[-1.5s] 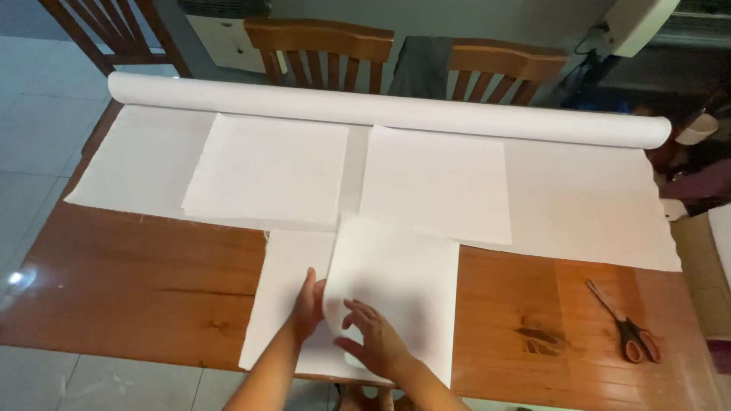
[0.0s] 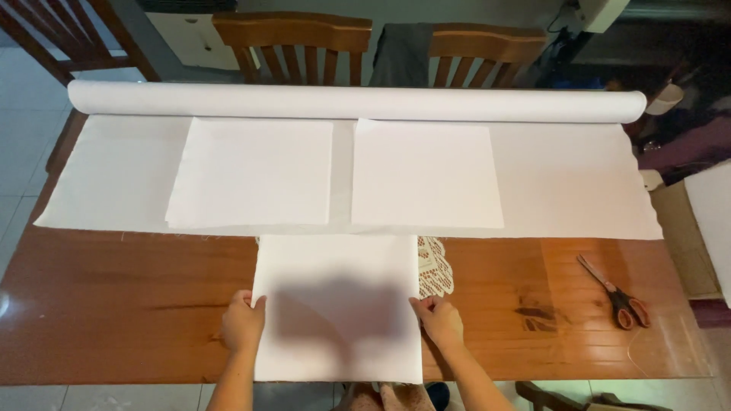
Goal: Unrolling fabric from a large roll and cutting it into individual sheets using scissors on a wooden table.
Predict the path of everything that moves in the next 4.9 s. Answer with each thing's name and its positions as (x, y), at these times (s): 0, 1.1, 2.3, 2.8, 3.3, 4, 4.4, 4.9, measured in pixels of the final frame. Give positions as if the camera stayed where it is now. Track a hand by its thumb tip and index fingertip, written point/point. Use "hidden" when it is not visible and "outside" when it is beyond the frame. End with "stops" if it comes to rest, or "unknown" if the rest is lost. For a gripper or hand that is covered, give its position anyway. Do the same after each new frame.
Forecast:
red and black scissors: (616, 296) (658, 298) outside (581, 404) (619, 404) (611, 408) (615, 404) (588, 404)
white fabric sheet: (337, 308) (445, 314) (462, 310) (460, 308) (464, 316) (475, 325) (467, 327) (468, 332)
left hand: (261, 297)/(252, 298) (449, 334)/(434, 308) (524, 326)/(517, 298) (521, 329)/(517, 301) (525, 343)/(522, 313) (533, 335)/(538, 317) (528, 331)/(528, 302) (532, 342)/(531, 312)
right hand: (413, 299)/(421, 316) (632, 308)/(638, 302) outside outside outside outside (542, 409)/outside (524, 410)/outside

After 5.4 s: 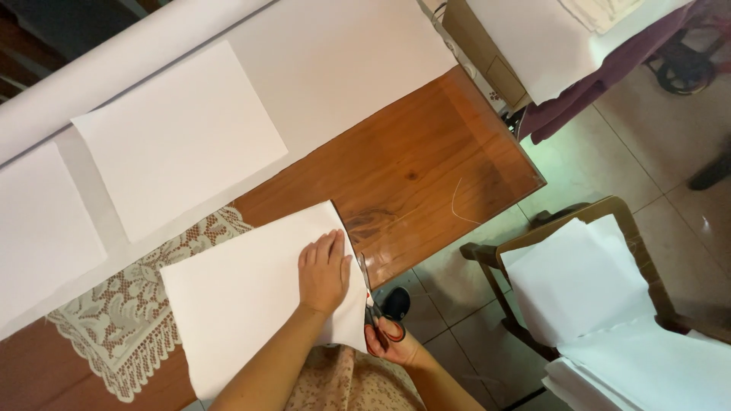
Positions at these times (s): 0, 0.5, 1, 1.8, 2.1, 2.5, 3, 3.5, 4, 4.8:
red and black scissors: (372, 306) (373, 299) (376, 301) (376, 298) (375, 296) (376, 294) (382, 285) (386, 273) (416, 197) (400, 178)
white fabric sheet: (265, 297) (266, 293) (269, 298) (270, 302) (270, 305) (272, 309) (268, 314) (265, 312) (249, 297) (259, 286)
left hand: (346, 255)/(341, 231) (344, 242)/(334, 212) (350, 250)/(341, 220) (361, 266)/(353, 235) (365, 273)/(357, 241) (367, 280)/(361, 247) (367, 293)/(367, 260) (365, 295)/(366, 262) (310, 225)/(301, 197) (168, 317)/(154, 311)
right hand: (380, 314)/(372, 327) (384, 307)/(372, 338) (382, 311)/(380, 341) (383, 309)/(380, 341) (380, 308)/(374, 337) (384, 304)/(379, 333) (394, 294)/(383, 327) (385, 280)/(392, 309) (422, 219)/(433, 203) (249, 294)/(254, 288)

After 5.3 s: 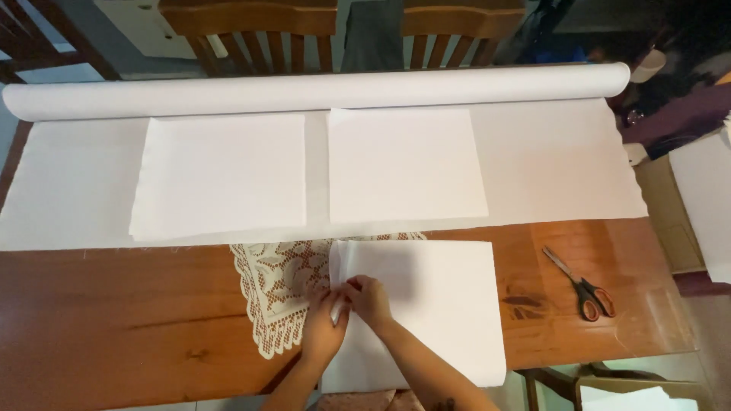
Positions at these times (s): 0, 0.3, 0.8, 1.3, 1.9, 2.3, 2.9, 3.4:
white fabric sheet: (416, 315) (417, 315) (369, 283) (401, 177) (403, 175) (403, 165) stops
white fabric sheet: hidden (333, 316) (405, 278) (405, 278) (405, 278) (405, 278) (361, 259) (234, 183)
left hand: (346, 305)/(342, 291) (328, 296)/(325, 283) (352, 263)/(363, 259) (332, 156)/(323, 151) (337, 151)/(324, 140) (318, 187)/(304, 189) (278, 267)/(274, 277) (161, 154)/(151, 157)
right hand: (344, 287)/(346, 293) (352, 280)/(350, 287) (372, 251)/(377, 258) (493, 124)/(492, 126) (477, 160)/(481, 151) (485, 208)/(503, 201) (415, 247)/(422, 238) (284, 153)/(305, 147)

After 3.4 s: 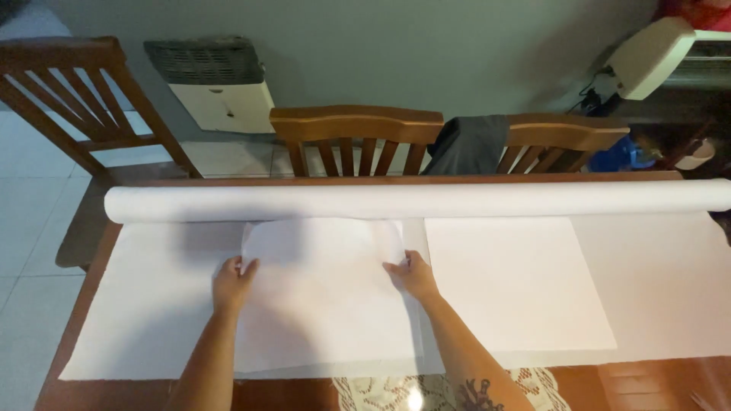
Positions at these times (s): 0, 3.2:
left hand: (259, 263)/(244, 262) outside

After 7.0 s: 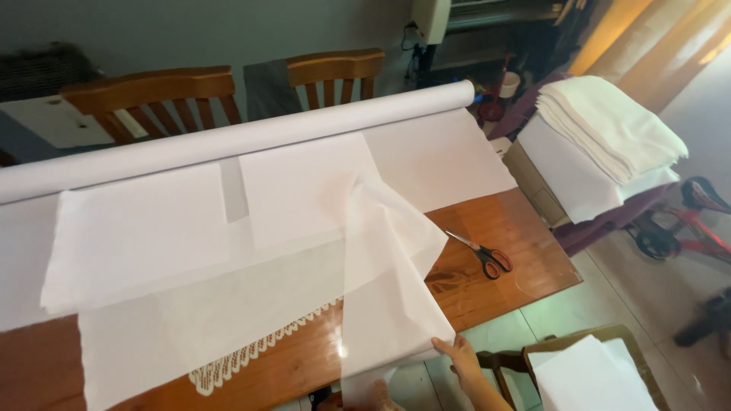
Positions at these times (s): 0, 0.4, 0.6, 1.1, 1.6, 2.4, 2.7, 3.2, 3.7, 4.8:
long white fabric strip: (343, 280) (349, 295) (313, 318) (247, 292) (264, 283) (255, 276) (254, 276) (253, 271) (255, 278) (273, 324)
right hand: (434, 337)/(447, 341) (427, 334)/(412, 328) (396, 325)/(386, 307) (343, 293)/(340, 300) (383, 205)/(392, 207) (371, 196)/(378, 208) (367, 194)/(375, 202) (370, 181)/(372, 186) (385, 223)/(396, 232) (419, 257)/(431, 278)

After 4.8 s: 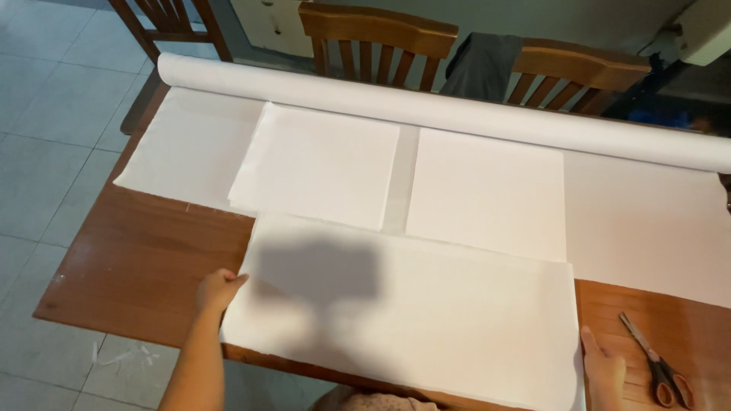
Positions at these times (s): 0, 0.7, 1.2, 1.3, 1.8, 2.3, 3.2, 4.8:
long white fabric strip: (405, 313) (406, 316) (406, 317) (408, 315) (411, 314) (410, 315) (406, 311) (395, 294)
left hand: (246, 274)/(238, 282) (263, 216)/(259, 217) (243, 247)/(239, 252) (232, 270)/(230, 272) (226, 324)/(223, 325) (233, 323)/(229, 331) (224, 328)/(219, 334) (312, 254)/(302, 238)
right hand: (585, 328)/(583, 355) (575, 282)/(592, 307) (570, 300)/(572, 318) (569, 324)/(576, 350) (574, 358)/(579, 394) (569, 369)/(576, 370) (577, 370)/(576, 388) (661, 385)/(676, 375)

